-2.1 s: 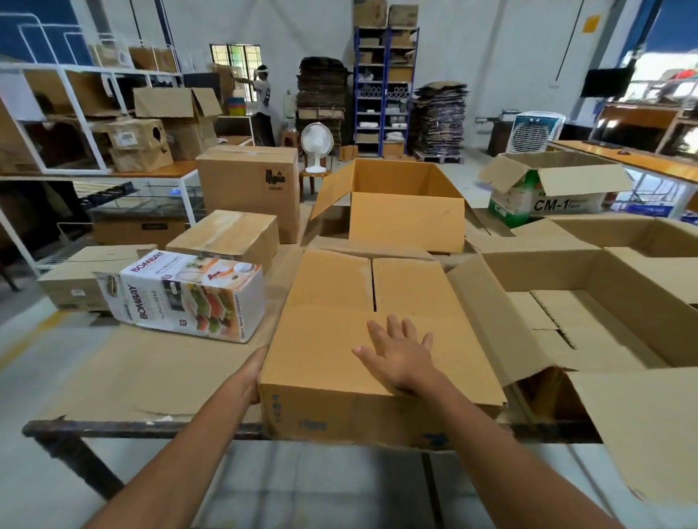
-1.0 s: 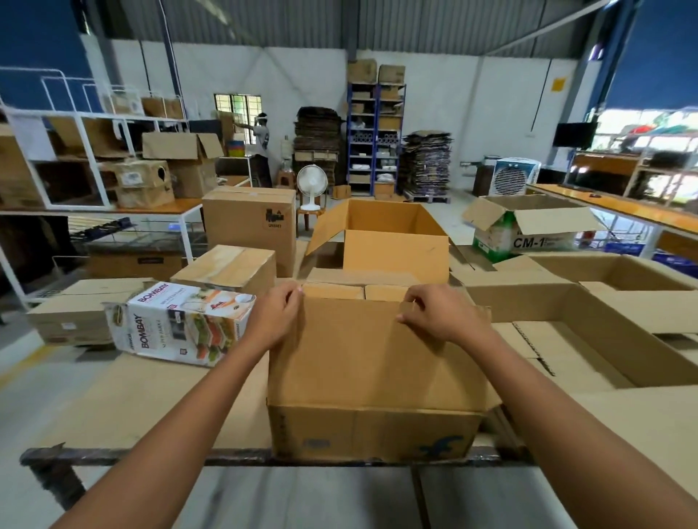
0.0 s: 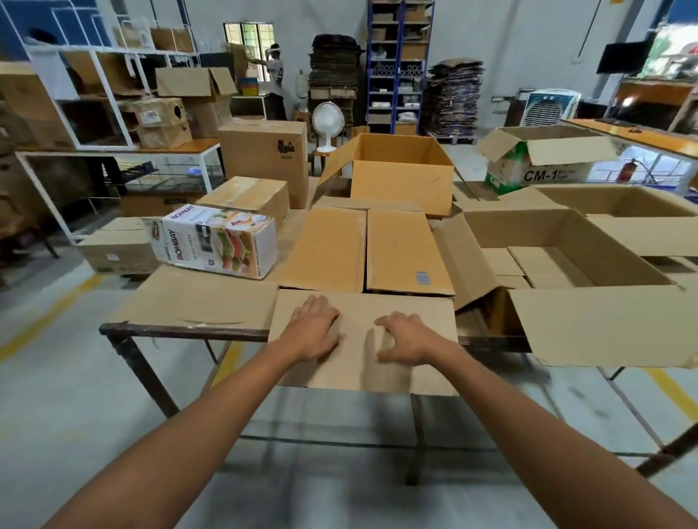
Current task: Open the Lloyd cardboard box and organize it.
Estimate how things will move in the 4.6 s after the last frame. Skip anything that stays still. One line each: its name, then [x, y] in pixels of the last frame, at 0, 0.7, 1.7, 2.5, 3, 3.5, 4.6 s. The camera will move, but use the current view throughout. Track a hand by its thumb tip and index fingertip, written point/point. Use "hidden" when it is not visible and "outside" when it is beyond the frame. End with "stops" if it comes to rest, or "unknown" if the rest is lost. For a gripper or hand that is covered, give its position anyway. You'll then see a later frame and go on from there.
wide brown Lloyd cardboard box: [365, 278] [360, 264] [389, 253] [381, 260] [381, 255] [360, 252] [368, 263]
left hand: [341, 331]/[334, 313] [373, 234]/[384, 240] [454, 248]/[450, 250] [450, 260]/[445, 264] [389, 272]/[377, 255] [301, 193]/[306, 183] [258, 242]/[261, 245]
right hand: [375, 357]/[378, 320] [415, 260]/[422, 267] [486, 251]/[505, 258] [448, 272]/[442, 289] [412, 253]/[406, 245] [318, 282]/[323, 293] [294, 241]/[301, 245]

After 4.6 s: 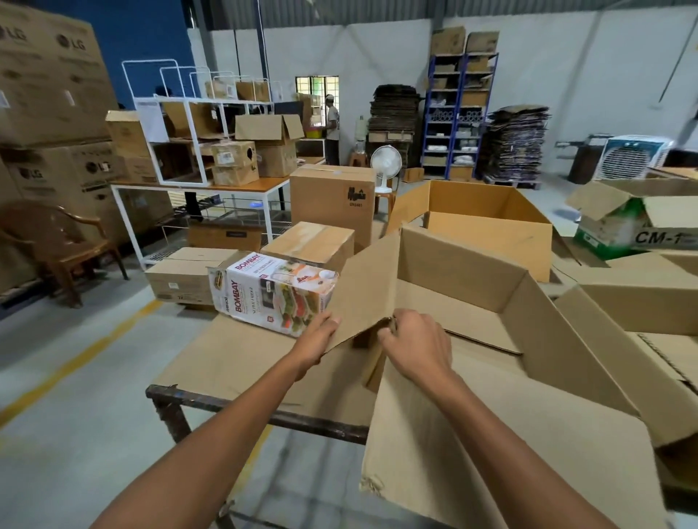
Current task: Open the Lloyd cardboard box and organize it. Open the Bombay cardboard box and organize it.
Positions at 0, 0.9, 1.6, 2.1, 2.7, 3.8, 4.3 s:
wide brown Lloyd cardboard box: [458, 344] [462, 354] [465, 361] [471, 342] stops
white printed Bombay box: [276, 293] [276, 293] [276, 293] [276, 293] [276, 293] [280, 296] [296, 301]
left hand: [336, 317]/[336, 317] [405, 349]/[390, 337] [411, 370]/[395, 349] [309, 494]/[293, 430] [99, 481]/[108, 435] [213, 271]/[221, 279] [240, 264]/[222, 286]
right hand: [388, 330]/[397, 337] [458, 443]/[478, 429] [455, 435]/[472, 393] [377, 516]/[403, 456] [166, 477]/[206, 430] [260, 262]/[272, 252] [271, 263]/[289, 259]

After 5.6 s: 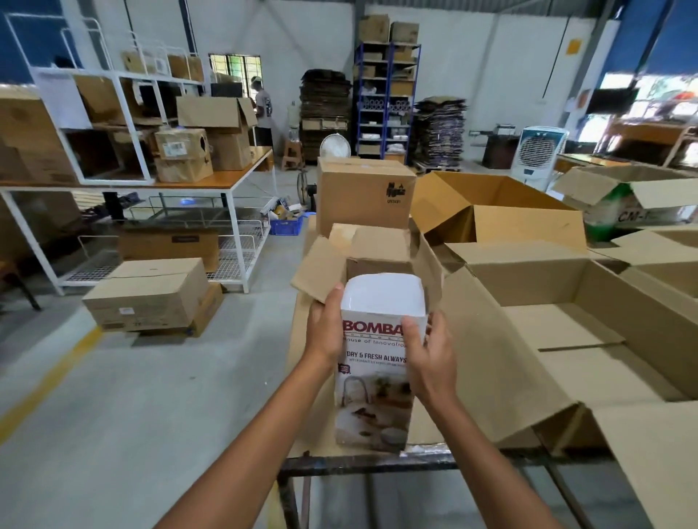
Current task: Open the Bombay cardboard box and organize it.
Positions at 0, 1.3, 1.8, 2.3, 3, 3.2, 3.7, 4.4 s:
white printed Bombay box: [377, 360] [382, 358] [389, 355] [393, 360] [325, 279] stops
left hand: [340, 285]/[347, 289] [353, 276]/[354, 274] [386, 341]/[361, 268] [396, 344]/[364, 275] [382, 387]/[344, 309] [325, 460]/[286, 380] [155, 493]/[136, 441] [187, 310]/[183, 286]
right hand: [406, 315]/[415, 314] [431, 281]/[421, 289] [396, 333]/[408, 276] [408, 339]/[432, 284] [453, 399]/[485, 331] [384, 480]/[420, 399] [211, 463]/[245, 411] [223, 308]/[246, 291]

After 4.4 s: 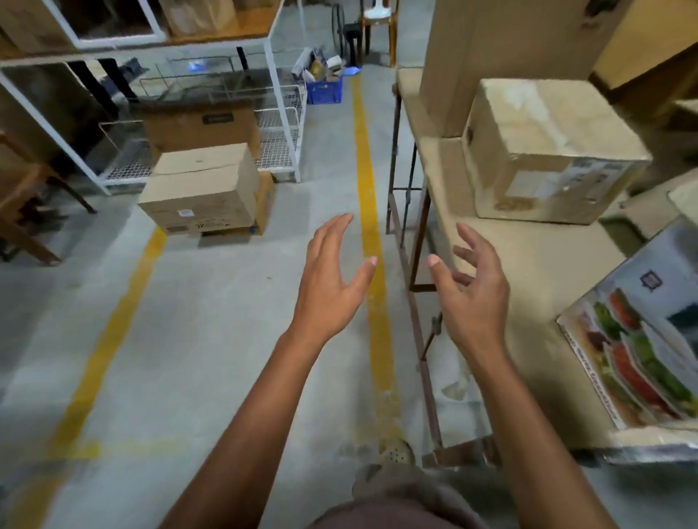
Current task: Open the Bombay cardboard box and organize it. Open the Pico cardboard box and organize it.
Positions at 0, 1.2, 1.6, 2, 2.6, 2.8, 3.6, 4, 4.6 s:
small brown Pico cardboard box: [551, 151] [532, 143] [532, 150] [518, 127] [508, 141] [511, 141] [511, 127] [498, 149] [503, 176]
left hand: [371, 254]/[350, 213] [540, 81]/[545, 67] [537, 91]/[534, 69] [485, 41]/[487, 68] [477, 59]/[485, 90] [545, 10]/[544, 28] [535, 21]/[527, 39] [485, 83]/[473, 93] [513, 134]/[541, 120]
right hand: [438, 253]/[462, 220] [560, 124]/[592, 167] [561, 143]/[570, 162] [522, 131]/[583, 133] [551, 117]/[603, 148] [614, 78]/[671, 86] [572, 63]/[609, 94] [527, 133]/[514, 160] [507, 138]/[549, 163]

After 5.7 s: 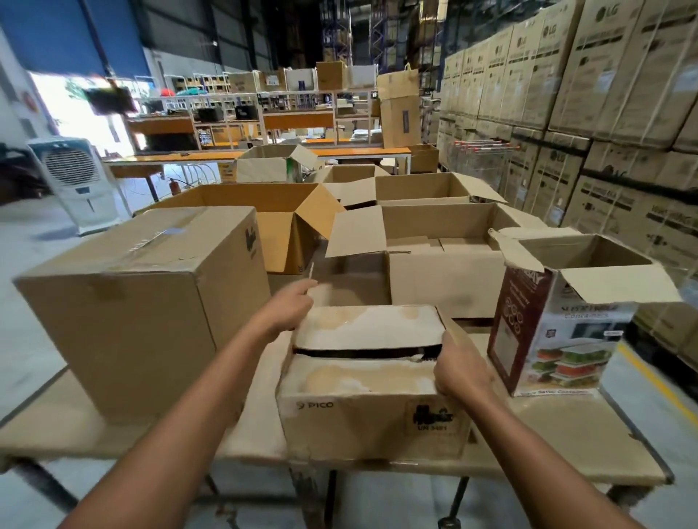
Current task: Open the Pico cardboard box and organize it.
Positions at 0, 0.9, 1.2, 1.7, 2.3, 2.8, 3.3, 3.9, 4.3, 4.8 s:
small brown Pico cardboard box: [373, 382] [369, 379] [371, 385] [366, 375] [364, 387] [371, 379] [367, 374] [372, 369] [370, 371] [373, 365]
left hand: [308, 296]/[320, 285] [297, 354]/[296, 315] [305, 348]/[314, 317] [312, 263]/[305, 246] [318, 287]/[310, 306] [350, 334]/[345, 337] [336, 316]/[315, 339] [357, 423]/[330, 369] [348, 422]/[319, 359] outside
right hand: [452, 359]/[444, 334] [439, 361]/[436, 335] [428, 345]/[425, 338] [417, 275]/[426, 250] [411, 287]/[419, 305] [381, 363]/[391, 349] [391, 329]/[429, 348] [440, 410]/[416, 373] [412, 428]/[415, 373] outside

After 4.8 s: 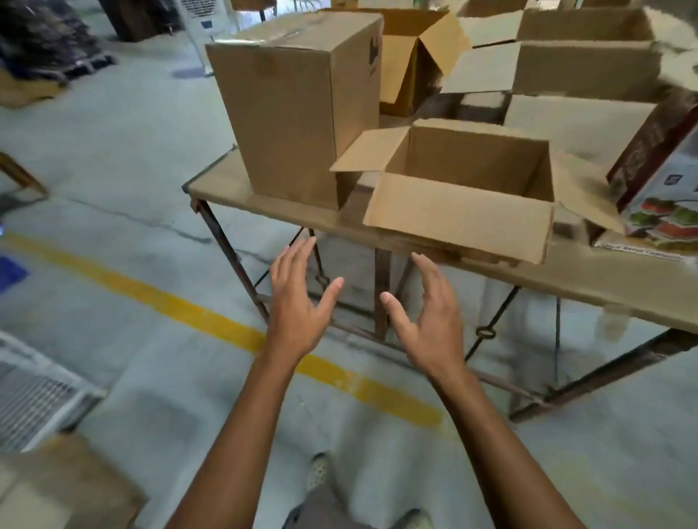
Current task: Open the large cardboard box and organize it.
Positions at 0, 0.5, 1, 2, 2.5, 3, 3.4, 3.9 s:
large tall taped cardboard box: [300, 107] [300, 107] [300, 107] [299, 104] [272, 90] [210, 65] [217, 111] [192, 114]
left hand: [337, 276]/[313, 240] [214, 292]/[198, 260] [191, 193]/[179, 158] [271, 28]/[265, 39] [237, 13]/[239, 21] [138, 22]/[177, 43] [148, 88]/[184, 103] [137, 37]/[174, 56]
right hand: [386, 292]/[412, 256] [250, 294]/[278, 259] [213, 185]/[243, 156] [313, 34]/[351, 50] [282, 21]/[327, 32] [225, 61]/[276, 42] [216, 131]/[260, 109] [203, 27]/[235, 48]

